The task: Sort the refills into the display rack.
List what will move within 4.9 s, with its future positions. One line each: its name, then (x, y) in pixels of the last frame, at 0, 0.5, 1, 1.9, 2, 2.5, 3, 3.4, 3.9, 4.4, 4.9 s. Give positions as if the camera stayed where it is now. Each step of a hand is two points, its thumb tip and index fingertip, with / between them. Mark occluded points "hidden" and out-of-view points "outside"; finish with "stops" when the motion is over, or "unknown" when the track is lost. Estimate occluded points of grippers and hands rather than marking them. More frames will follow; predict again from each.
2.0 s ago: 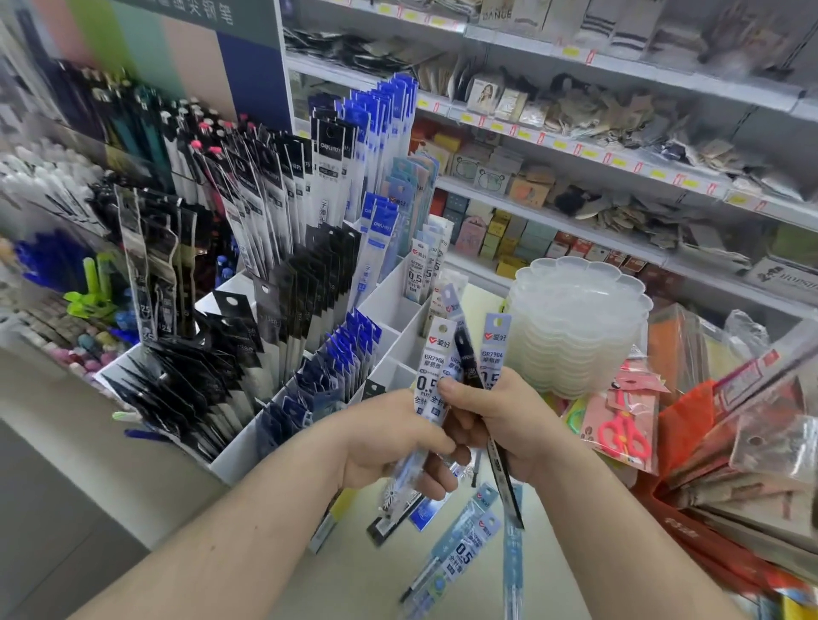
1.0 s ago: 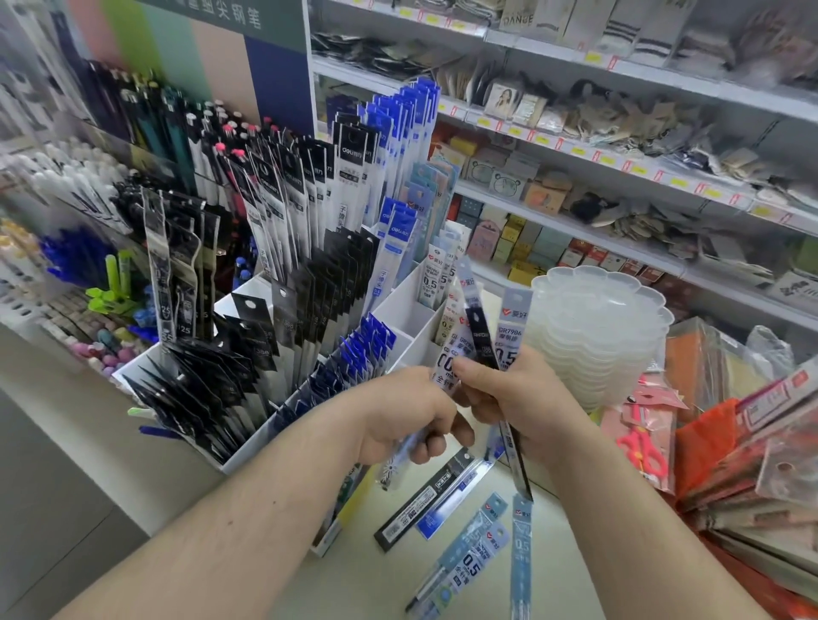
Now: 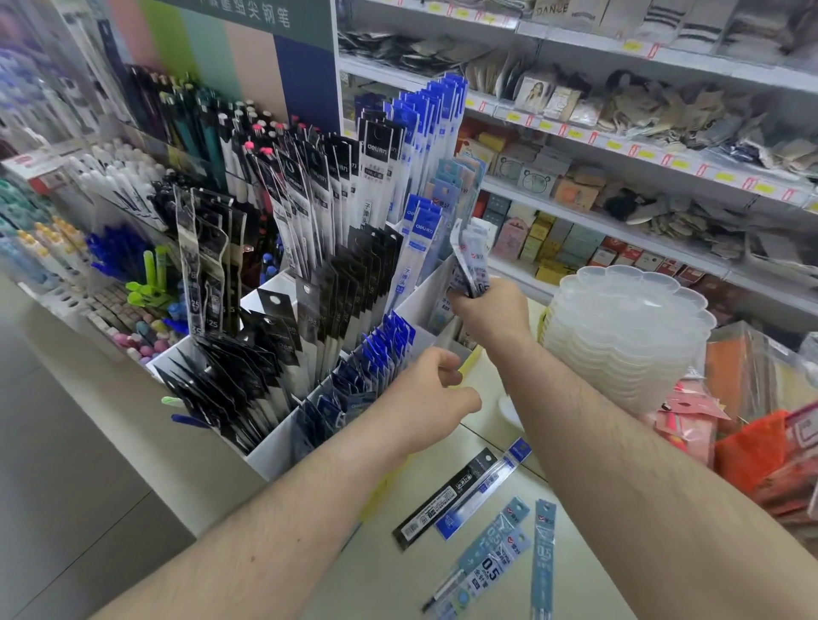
black refill pack: (473, 284) (488, 412) (487, 416) (455, 411) (460, 409) (460, 424) (449, 418) (433, 398) (416, 396) (419, 408) (498, 248)
light blue 0.5 refill pack: (478, 275) (520, 351) (537, 396) (561, 425) (554, 430) (547, 428) (528, 409) (510, 371) (460, 279) hidden hidden
light blue 0.5 refill pack: (503, 309) (507, 315) (468, 317) (504, 378) (495, 385) (517, 397) (511, 399) (500, 371) (454, 279) hidden hidden
left hand: (475, 392)/(460, 352) (511, 428)/(478, 384) (482, 423)/(485, 422) (499, 435)/(482, 425) (505, 446)/(499, 432) (494, 442)/(500, 437) (476, 420)/(490, 416) (459, 394)/(472, 396) (438, 379)/(471, 401) (457, 401)/(463, 417) (417, 382)/(426, 369)
right hand: (451, 294)/(456, 302) (478, 343)/(453, 368) (502, 374)/(482, 383) (506, 398)/(504, 409) (517, 385)/(486, 404) (576, 365)/(519, 389) (563, 355)/(491, 371) (522, 336)/(522, 354) (455, 283)/(457, 304) (434, 332)/(435, 376) (503, 238)/(492, 259)

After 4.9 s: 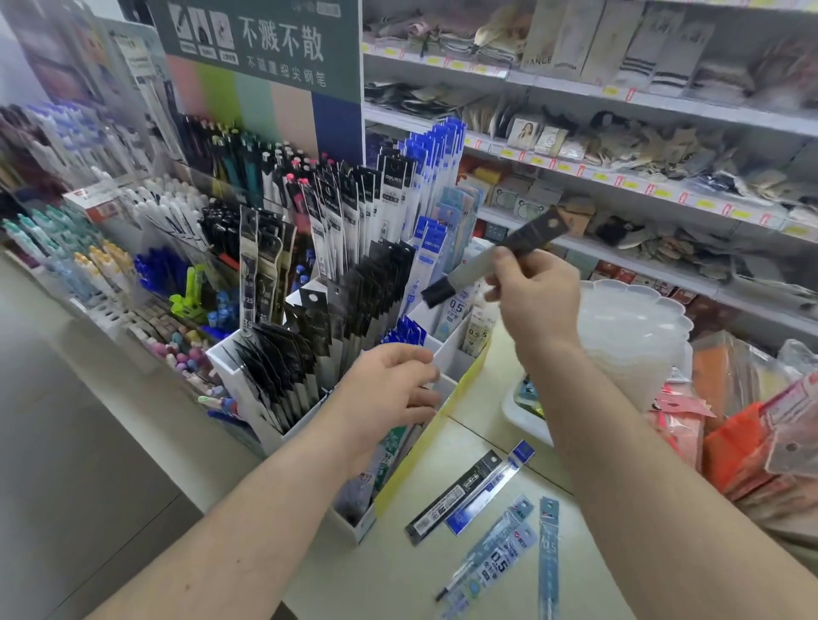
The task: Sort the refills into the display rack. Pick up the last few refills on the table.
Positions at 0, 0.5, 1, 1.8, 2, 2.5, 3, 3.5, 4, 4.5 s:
black refill pack: (495, 257) (396, 300) hidden hidden hidden hidden hidden hidden hidden hidden
black refill pack: (454, 497) (454, 497) (474, 472) (460, 505) (447, 491) (428, 513) (448, 479) (445, 482) (435, 473) (428, 464)
dark blue and white refill pack: (491, 487) (491, 487) (491, 487) (476, 512) (463, 491) (454, 469) (480, 433) (470, 435) (453, 425) (440, 426)
teal refill pack: (486, 546) (486, 546) (486, 546) (486, 546) (486, 541) (503, 520) (510, 410) (498, 409) (504, 378) (471, 388)
light blue 0.5 refill pack: (491, 570) (491, 570) (491, 570) (491, 570) (474, 582) (517, 539) (527, 449) (524, 429) (491, 392) (495, 394)
teal refill pack: (548, 565) (548, 565) (548, 565) (534, 586) (506, 531) (541, 534) (560, 453) (575, 416) (570, 436) (525, 437)
left hand: (429, 370)/(436, 359) (433, 390)/(443, 380) (475, 482)/(480, 467) (439, 517)/(446, 499) (436, 515)/(435, 502) (452, 478)/(463, 464) (504, 438)/(511, 426) (495, 415)/(513, 425) (489, 422)/(498, 412) (489, 424)/(483, 402)
right hand: (498, 249)/(490, 267) (397, 296)/(399, 317) (485, 387)/(480, 392) (526, 533)/(520, 536) (478, 536)/(507, 541) (516, 500)/(515, 498) (518, 407)/(524, 403) (526, 371)/(532, 378) (574, 368)/(532, 373) (529, 372)/(506, 371)

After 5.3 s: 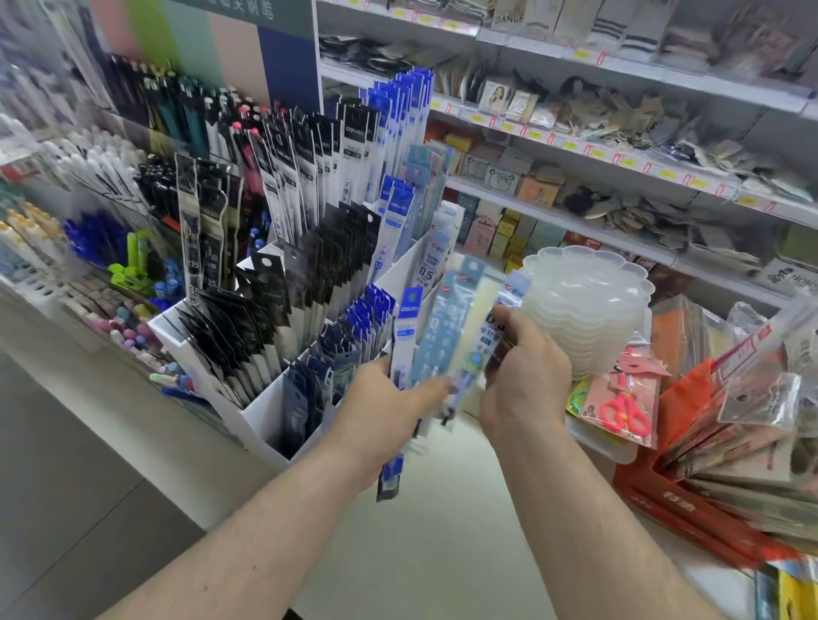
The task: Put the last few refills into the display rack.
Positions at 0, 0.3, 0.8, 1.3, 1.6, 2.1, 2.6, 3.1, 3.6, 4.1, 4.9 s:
black refill pack: (390, 435) (364, 407) (350, 400) (372, 411) (364, 407) (370, 394) (374, 390) (370, 363) (382, 336) (350, 275) (376, 267)
dark blue and white refill pack: (400, 377) (359, 347) (338, 332) (365, 346) (361, 344) (356, 323) (369, 329) (381, 321) (419, 289) (473, 181) (381, 206)
teal refill pack: (432, 335) (383, 297) (364, 291) (399, 306) (452, 270) (458, 241) (446, 187) (425, 206) hidden hidden hidden
light blue 0.5 refill pack: (486, 343) (498, 293) (435, 254) hidden hidden hidden hidden hidden hidden hidden hidden
teal refill pack: (449, 335) (393, 298) (374, 291) (408, 306) (459, 270) (466, 242) (454, 188) (432, 206) hidden hidden hidden
left hand: (449, 379)/(446, 369) (400, 333)/(409, 336) (380, 312)/(385, 302) (409, 331)/(419, 323) (402, 309)/(407, 319) (408, 306)/(399, 297) (384, 321)/(406, 304) (395, 319)/(408, 294) (388, 307)/(409, 307) (328, 290)/(344, 286) (341, 305)/(359, 296)
right hand: (494, 318)/(490, 310) (502, 286)/(512, 274) (437, 275)/(424, 263) (391, 279)/(404, 310) (450, 247)/(455, 257) (458, 230)/(465, 241) (428, 184)/(434, 203) (416, 242)/(422, 244) (399, 234)/(425, 270) (481, 147)/(477, 171) (389, 205)/(400, 257)

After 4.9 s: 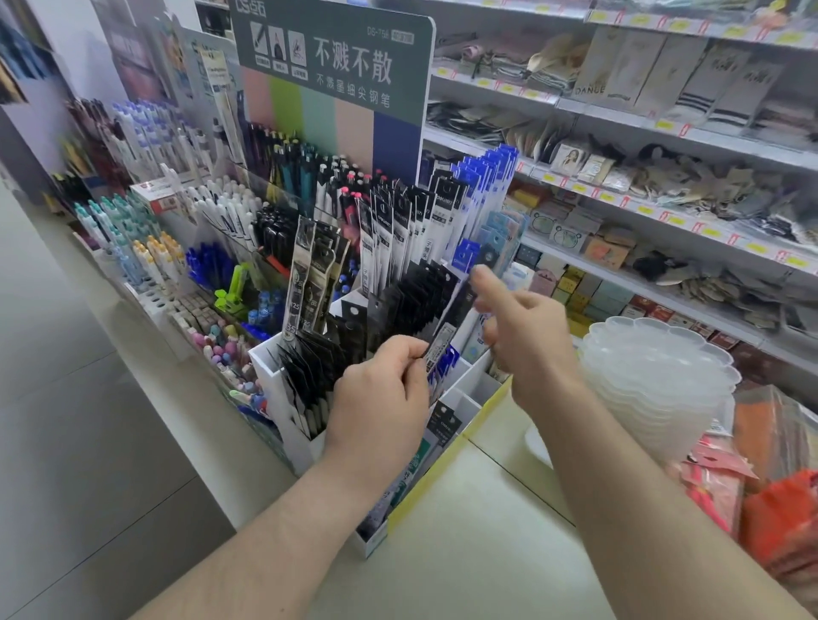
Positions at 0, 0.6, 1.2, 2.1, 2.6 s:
black refill pack: (450, 326) (503, 280) (429, 311) hidden hidden
left hand: (414, 358)/(431, 352) (427, 383)/(437, 377) (428, 391)/(442, 390) (464, 239)/(453, 171) (470, 343)/(486, 258)
right hand: (471, 272)/(472, 318) (512, 264)/(499, 278) (438, 325)/(445, 337) (466, 145)/(475, 145) (524, 251)/(545, 237)

